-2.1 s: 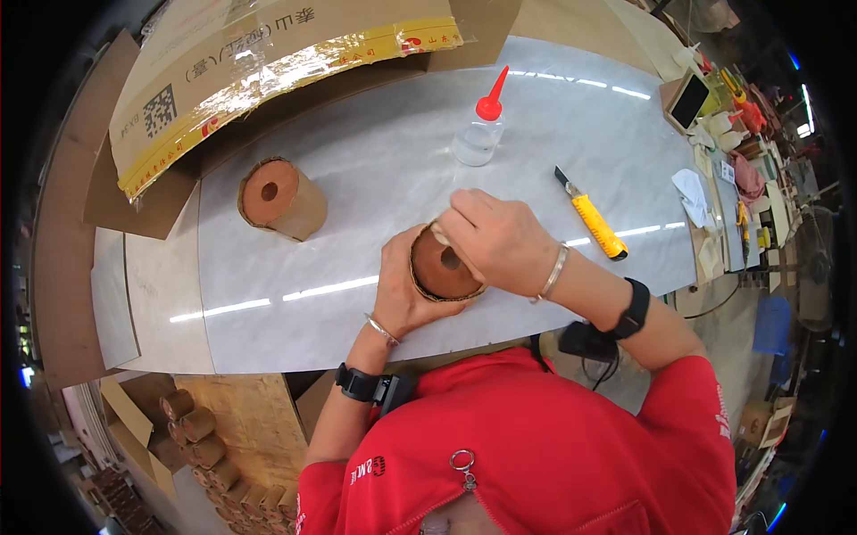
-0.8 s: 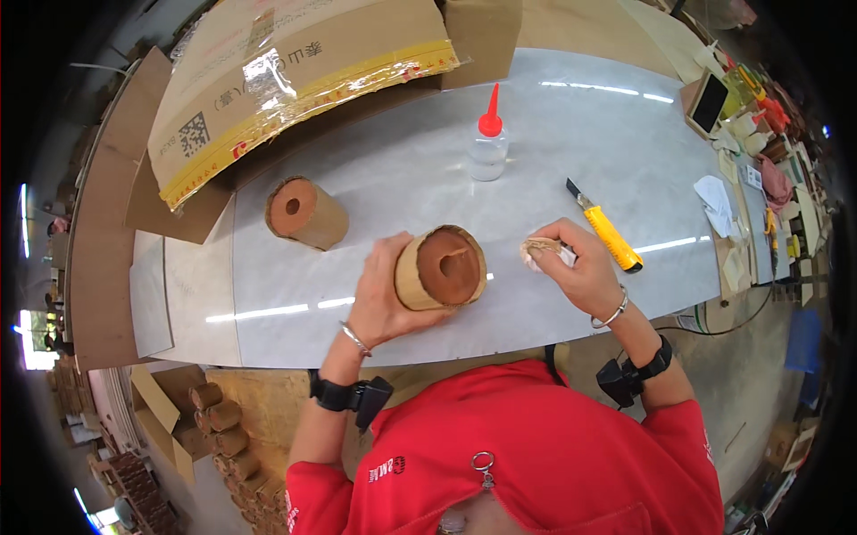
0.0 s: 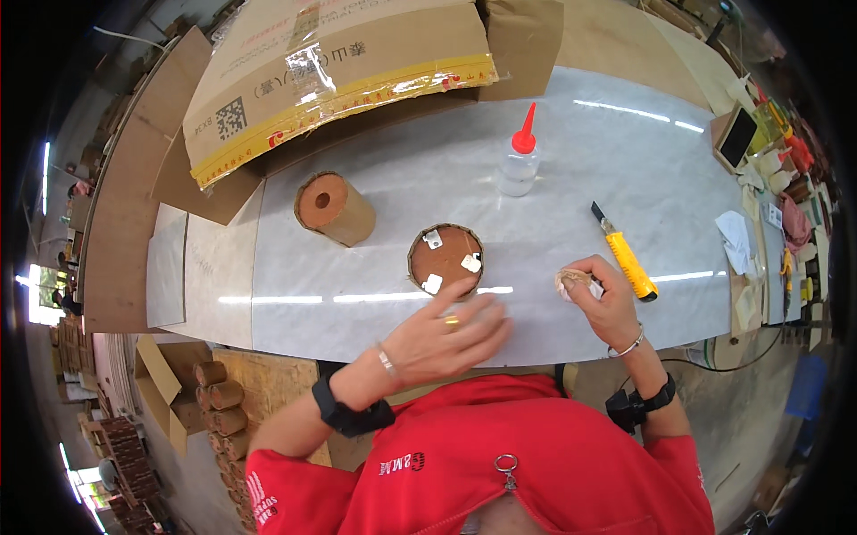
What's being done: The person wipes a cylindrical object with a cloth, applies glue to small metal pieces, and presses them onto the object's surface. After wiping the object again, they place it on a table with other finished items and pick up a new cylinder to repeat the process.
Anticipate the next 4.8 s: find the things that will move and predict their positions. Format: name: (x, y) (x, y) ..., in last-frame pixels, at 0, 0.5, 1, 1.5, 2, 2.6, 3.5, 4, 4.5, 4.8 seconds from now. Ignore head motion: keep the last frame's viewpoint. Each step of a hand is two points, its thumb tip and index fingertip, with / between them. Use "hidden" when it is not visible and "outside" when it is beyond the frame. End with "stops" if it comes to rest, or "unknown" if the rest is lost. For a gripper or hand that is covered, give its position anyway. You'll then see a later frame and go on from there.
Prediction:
brown paper-wrapped cylinder with metal clips: (446, 261) (451, 263) (459, 267) stops
crumpled stained white cloth: (577, 282) (439, 283) (445, 267) (460, 280) (455, 295) (461, 292) (475, 259) (491, 266) (448, 243) (465, 277)
left hand: (478, 342)/(497, 327) (471, 306)/(429, 229) (480, 307)/(444, 236) stops
right hand: (570, 282)/(568, 274) (449, 278)/(440, 264) (454, 273)/(459, 265) (467, 283)/(464, 278) (473, 308)/(469, 298) (472, 299)/(466, 290) (489, 269)/(480, 260) (506, 280)/(494, 269) (456, 248)/(450, 239) (472, 288)/(464, 278)

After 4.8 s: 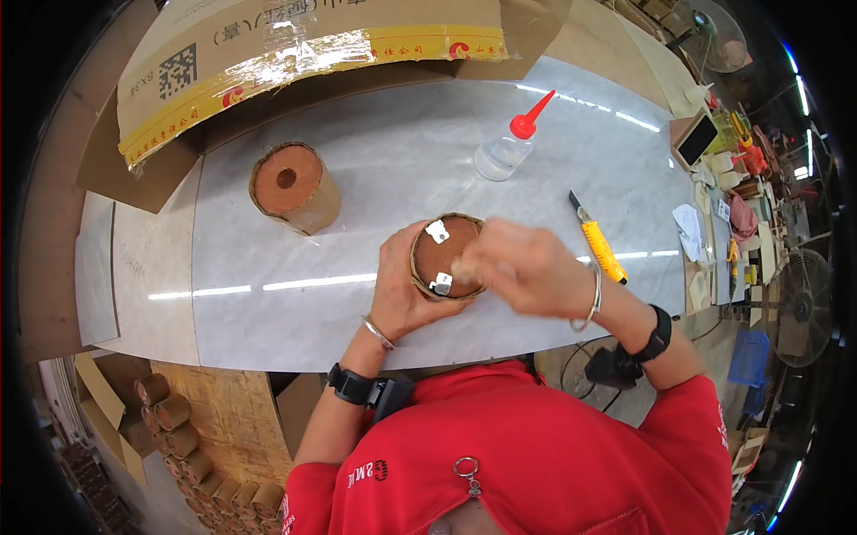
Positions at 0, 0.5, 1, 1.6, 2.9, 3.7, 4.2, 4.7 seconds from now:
crumpled stained white cloth: (465, 269) (474, 276) (465, 236) (470, 231) (484, 264) (472, 273) (515, 230) (520, 289)
right hand: (473, 280)/(465, 269) (496, 292)/(479, 288) (473, 260)/(459, 246) (479, 250)/(441, 232) (497, 290)/(469, 284) (485, 290)/(451, 291) (533, 232)/(511, 218) (516, 289)/(502, 254)

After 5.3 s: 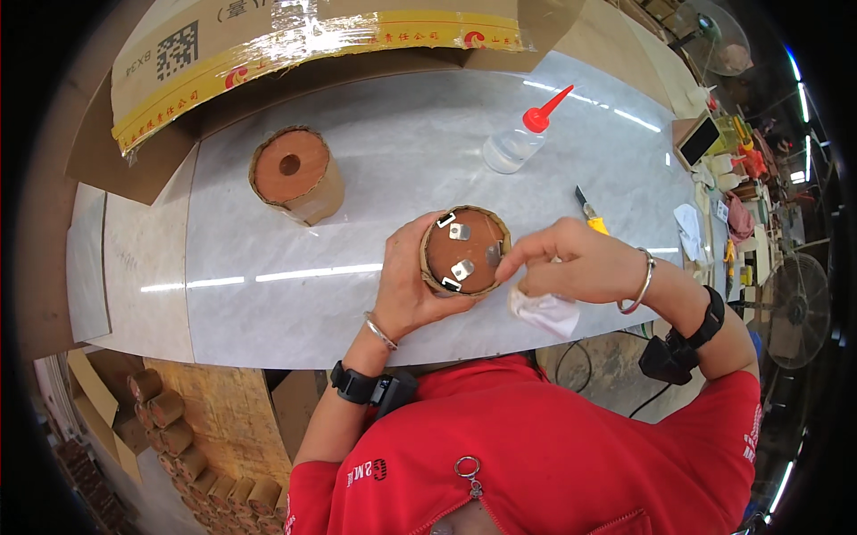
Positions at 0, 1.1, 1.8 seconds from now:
brown paper-wrapped cylinder with metal clips: (465, 253) (467, 242) (294, 377)
crumpled stained white cloth: (542, 309) (538, 238) (357, 264)
left hand: (476, 294)/(443, 216) (481, 287)/(442, 208) (341, 381)/(262, 384)
right hand: (528, 287)/(506, 276) (537, 237)/(523, 210) (317, 251)/(337, 257)

